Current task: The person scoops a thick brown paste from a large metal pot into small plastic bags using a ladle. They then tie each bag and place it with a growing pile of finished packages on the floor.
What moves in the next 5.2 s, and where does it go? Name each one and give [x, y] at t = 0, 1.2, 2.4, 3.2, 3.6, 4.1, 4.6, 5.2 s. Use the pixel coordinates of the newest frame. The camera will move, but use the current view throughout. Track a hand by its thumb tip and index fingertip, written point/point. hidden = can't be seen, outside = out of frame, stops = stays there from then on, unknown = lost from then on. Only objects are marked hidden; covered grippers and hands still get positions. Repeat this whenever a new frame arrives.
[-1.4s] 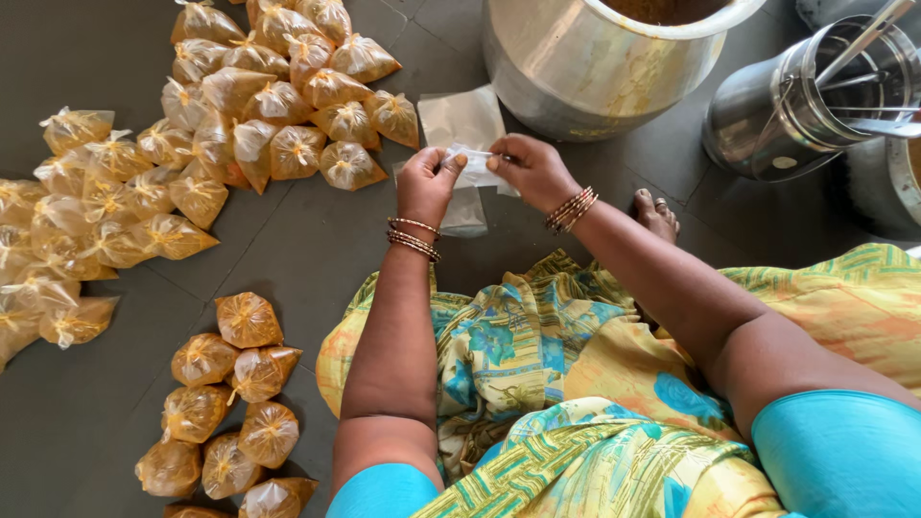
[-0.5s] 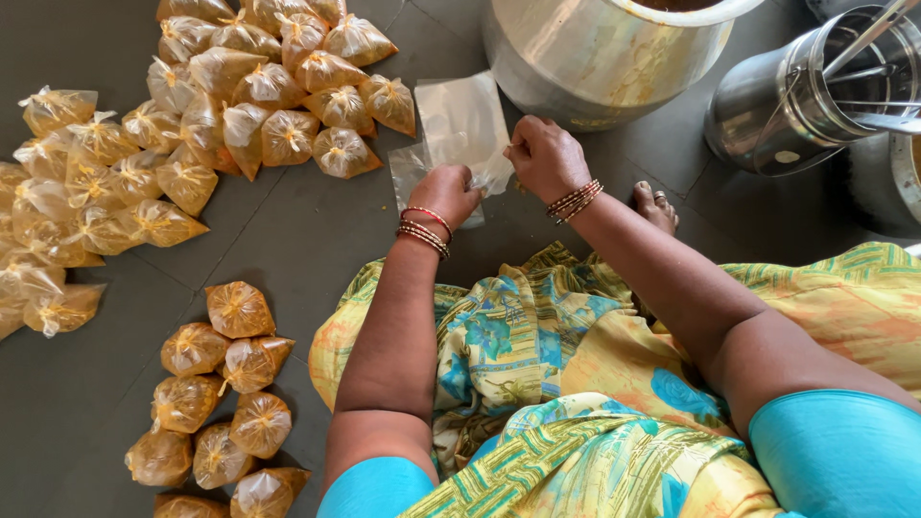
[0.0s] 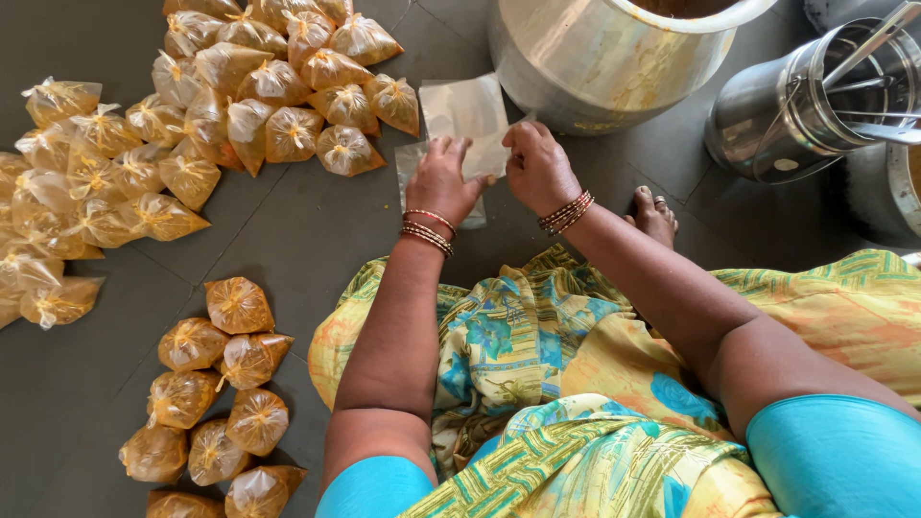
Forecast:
small clear plastic bag: [486, 155] [494, 148] [481, 166] [478, 164] [482, 150] [463, 155] [477, 141] [474, 193]
left hand: [482, 180]/[465, 147] [479, 159]/[481, 157] [429, 146]/[418, 135] [453, 150]/[451, 146] [458, 157]/[457, 132] [451, 200]/[446, 164] [455, 150]/[447, 112] [449, 188]/[452, 163]
right hand: [516, 154]/[510, 140] [525, 145]/[515, 123] [533, 153]/[527, 130] [502, 147]/[511, 128] [513, 147]/[497, 141] [532, 199]/[513, 183] [509, 164]/[489, 114] [669, 23]/[680, 19]

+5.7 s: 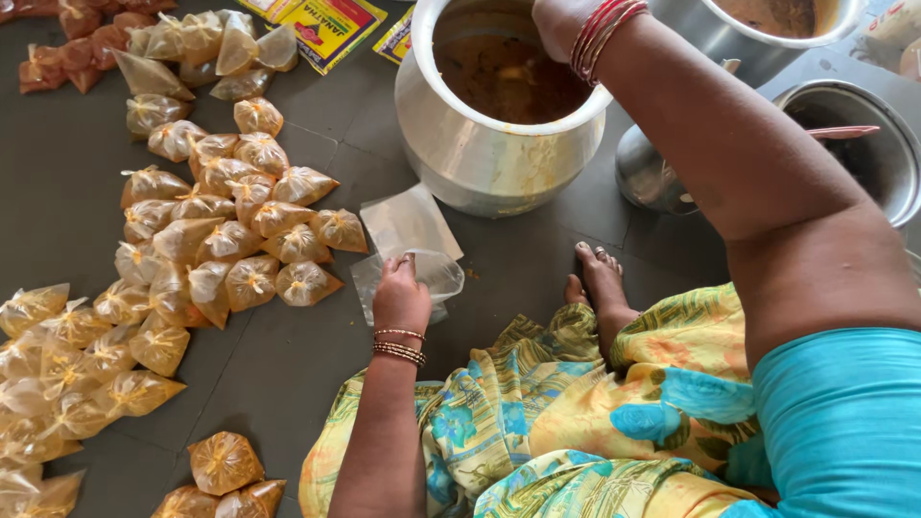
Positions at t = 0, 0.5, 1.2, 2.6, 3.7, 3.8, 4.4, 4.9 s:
small clear plastic bag: [435, 275] [434, 286] [402, 221] [335, 375] [502, 367] [517, 370] [454, 315] [415, 223]
long-handled steel ladle: [524, 66] [530, 67] [541, 69] hidden [603, 164] [612, 151] [577, 114] [562, 172]
left hand: [416, 282]/[409, 255] [417, 289]/[410, 261] [377, 226]/[373, 192] [319, 404]/[288, 391] [470, 393]/[474, 347] [488, 392]/[489, 342] [430, 338]/[430, 294] [395, 219]/[392, 197]
right hand: [557, 25]/[558, 33] [512, 118]/[516, 119] [569, 69]/[563, 80] [543, 154]/[543, 150] [531, 167]/[521, 163] [533, 155]/[520, 147] [514, 130]/[513, 129] [530, 183]/[529, 166]

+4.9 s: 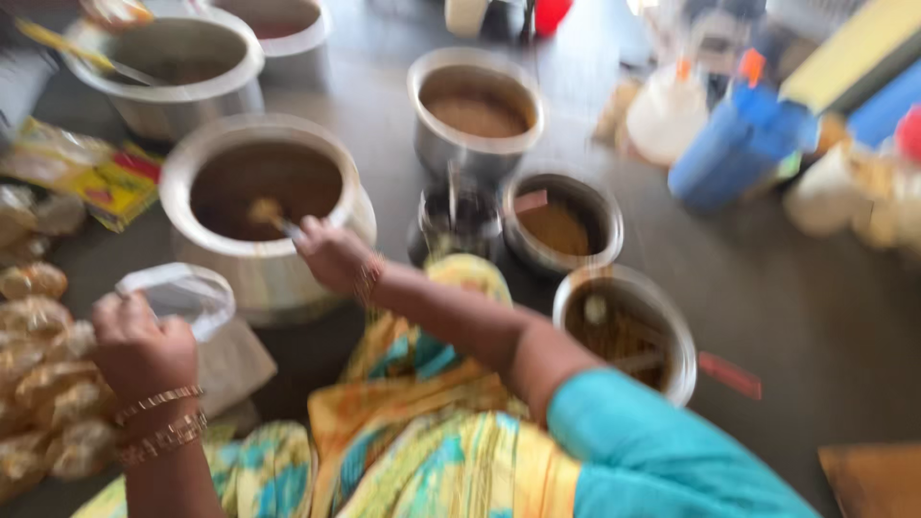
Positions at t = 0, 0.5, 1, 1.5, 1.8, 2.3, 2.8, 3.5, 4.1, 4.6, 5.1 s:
small clear plastic bag: [180, 299] [189, 334] [209, 319] [196, 297] [180, 154] [259, 137] [288, 162] [269, 146] [248, 144] [229, 136] [232, 142]
long-handled steel ladle: [286, 226] [277, 229] [276, 203] [274, 182] [314, 136] [378, 101] [370, 131] [339, 142] [360, 128] [314, 195] [323, 159]
left hand: [155, 300]/[147, 280] [166, 346]/[148, 313] [186, 334]/[173, 307] [168, 303]/[152, 268] [138, 149]/[134, 126] [238, 129]/[237, 126] [280, 146]/[285, 140] [265, 139]/[268, 129] [243, 150]/[242, 126] [212, 145]/[215, 118] [223, 150]/[217, 126]
right hand: [312, 243]/[308, 229] [295, 228]/[294, 227] [297, 201]/[278, 200] [321, 170]/[322, 157] [381, 139]/[384, 126] [454, 107]/[456, 110] [423, 126]/[423, 112] [403, 156]/[393, 151] [409, 132]/[409, 124] [314, 173]/[302, 168] [389, 154]/[392, 143]

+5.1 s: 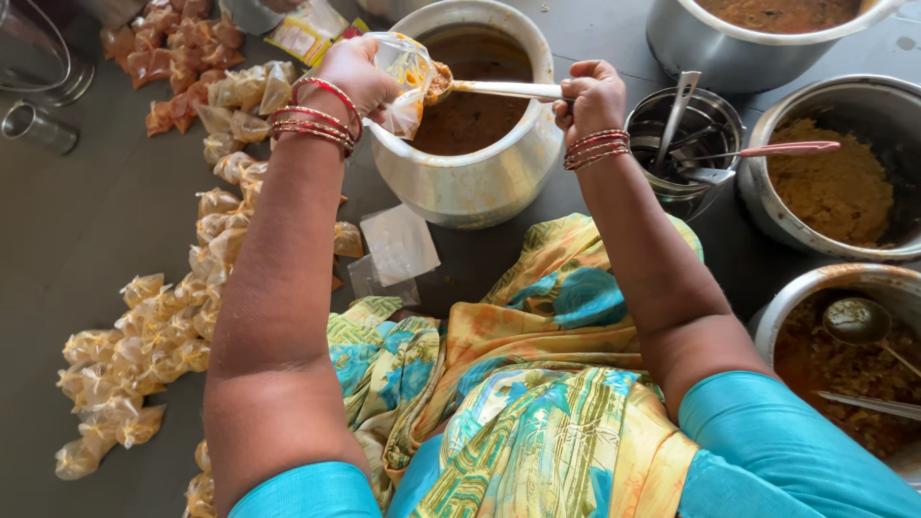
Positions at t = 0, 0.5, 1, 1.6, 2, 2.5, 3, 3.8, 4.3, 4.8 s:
small clear plastic bag: [401, 83] [425, 99] [440, 104] [430, 91] [433, 89] [396, 117] [359, 213] [414, 261] [423, 248] [427, 245]
long-handled steel ladle: [497, 89] [561, 27] [529, 72] [506, 91] [526, 73] [518, 87] [497, 102] [468, 122] stops
left hand: [392, 94]/[391, 67] [417, 104]/[412, 71] [439, 84]/[444, 60] [432, 75]/[429, 42] [431, 76]/[430, 41] [392, 139]/[372, 73] [355, 239]/[337, 176] [388, 266]/[396, 249] [400, 247]/[391, 241] [396, 244]/[398, 241]
right hand: [569, 83]/[575, 68] [646, 35]/[662, 19] [592, 85]/[592, 75] [549, 137]/[554, 141] [591, 103]/[592, 112] [550, 79]/[545, 64] [451, 134]/[458, 130] [433, 248]/[434, 240] [441, 235]/[440, 227] [441, 226]/[439, 222]

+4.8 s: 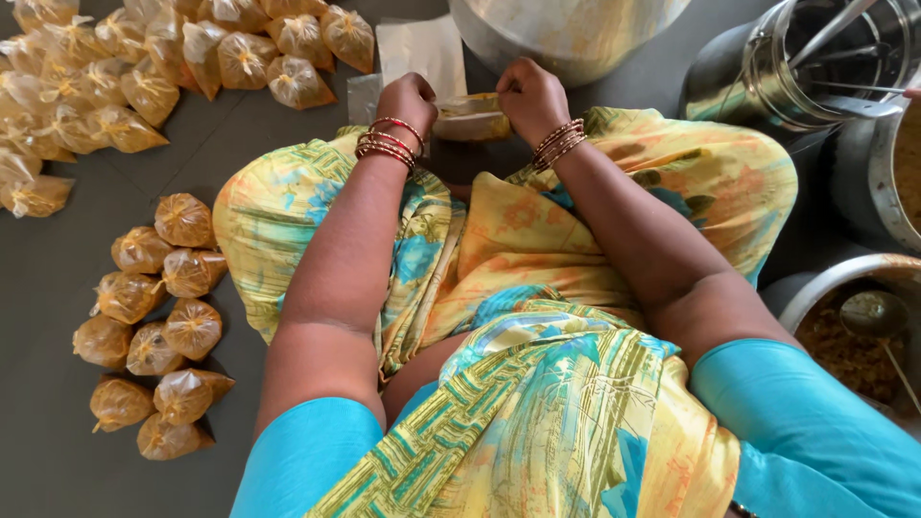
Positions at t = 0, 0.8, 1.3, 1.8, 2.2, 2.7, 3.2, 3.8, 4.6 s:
small clear plastic bag: [469, 117] [467, 119] [467, 126] [467, 128] [457, 122] [470, 133] [462, 133] [453, 149] [449, 153]
left hand: [428, 101]/[431, 98] [431, 106]/[437, 95] [425, 97]/[426, 96] [431, 109]/[438, 97] [434, 110]/[440, 93] [425, 112]/[431, 90] [425, 119]/[435, 108] [431, 138]/[424, 137] [426, 142]/[418, 145]
right hand: [501, 99]/[500, 93] [505, 101]/[505, 93] [510, 97]/[505, 97] [514, 105]/[509, 101] [472, 144]/[465, 95] [508, 126]/[502, 91] [494, 120]/[494, 117] [480, 149]/[482, 142] [478, 151]/[482, 148]

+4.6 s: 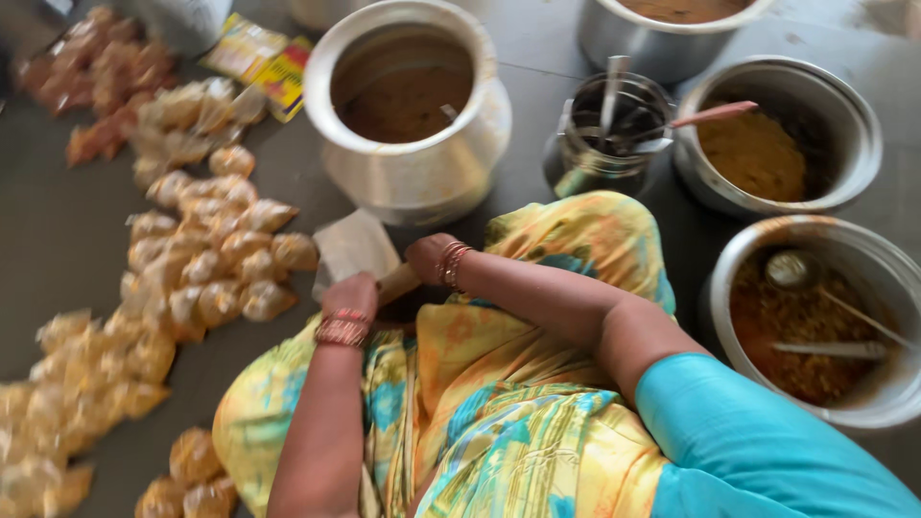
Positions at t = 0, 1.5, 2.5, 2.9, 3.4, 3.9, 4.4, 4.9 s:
small clear plastic bag: [397, 282] [391, 282] [372, 214] [410, 255] [425, 251] [437, 259] stops
left hand: [374, 283]/[370, 287] [336, 283]/[345, 277] [344, 242]/[352, 248] [379, 241]/[373, 242] [408, 254]/[409, 228] [425, 255]/[423, 245] [428, 262]/[428, 256] [432, 261]/[430, 254]
right hand: [420, 271]/[424, 266] [403, 259]/[411, 253] [390, 227]/[403, 222] [421, 234]/[419, 232] [418, 237]/[419, 231] [432, 252]/[429, 239] [439, 241]/[434, 240] [445, 249]/[435, 243]

